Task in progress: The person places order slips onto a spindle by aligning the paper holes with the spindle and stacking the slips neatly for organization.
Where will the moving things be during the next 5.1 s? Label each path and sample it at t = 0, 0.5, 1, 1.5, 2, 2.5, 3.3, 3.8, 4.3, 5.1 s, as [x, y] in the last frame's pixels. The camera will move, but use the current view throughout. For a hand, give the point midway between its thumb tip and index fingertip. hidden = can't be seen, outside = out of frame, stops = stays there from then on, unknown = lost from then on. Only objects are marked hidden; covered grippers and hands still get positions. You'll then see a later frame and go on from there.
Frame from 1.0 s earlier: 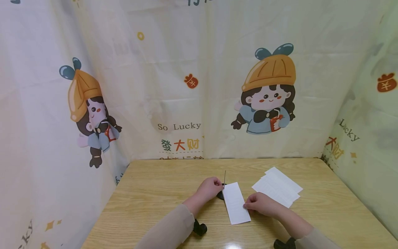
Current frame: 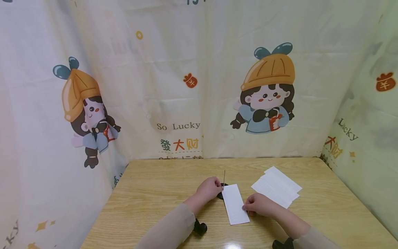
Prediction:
right hand: [246, 213] [247, 212] [255, 200] [273, 187] [290, 180] [290, 182] [290, 185] [290, 187] [289, 187] [295, 183]

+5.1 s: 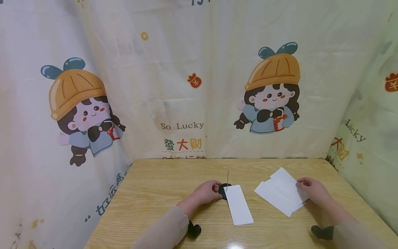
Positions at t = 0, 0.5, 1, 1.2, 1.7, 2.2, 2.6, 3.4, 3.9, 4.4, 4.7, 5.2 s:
white paper order slip: [289, 186] [292, 184] [290, 183] [284, 181] [268, 181] [252, 182] [246, 183] [244, 185] stops
left hand: [222, 193] [223, 193] [222, 193] [223, 194] [222, 194] [222, 194] [222, 194] [224, 178] [227, 171] stops
right hand: [300, 185] [303, 182] [300, 181] [294, 180] [276, 180] [261, 183] [256, 184] [253, 186] [252, 186] stops

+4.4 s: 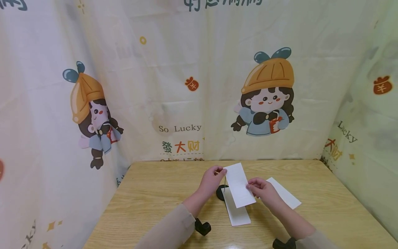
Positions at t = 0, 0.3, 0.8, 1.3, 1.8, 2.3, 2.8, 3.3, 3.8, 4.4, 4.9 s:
right hand: [248, 187] [247, 188] [247, 188] [246, 190] [246, 189] [245, 190] [245, 191] [245, 191] [244, 192] [245, 196] [244, 198]

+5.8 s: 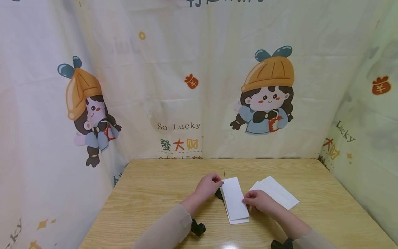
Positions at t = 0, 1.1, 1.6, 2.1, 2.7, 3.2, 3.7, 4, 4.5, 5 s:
left hand: [222, 184] [221, 190] [221, 191] stops
right hand: [244, 205] [244, 209] [244, 211] [247, 207] [266, 196] [284, 192] stops

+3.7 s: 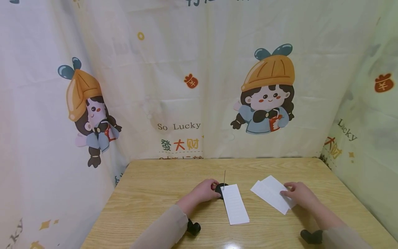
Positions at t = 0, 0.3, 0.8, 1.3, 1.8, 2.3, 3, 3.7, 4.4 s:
white paper order slip: [279, 192] [279, 191] [279, 191] [277, 192] [277, 194] [280, 196] [284, 192] [272, 192] [257, 190]
right hand: [284, 191] [285, 192] [285, 193] [284, 193] [284, 192] [287, 190] [291, 185] [279, 187] [264, 184]

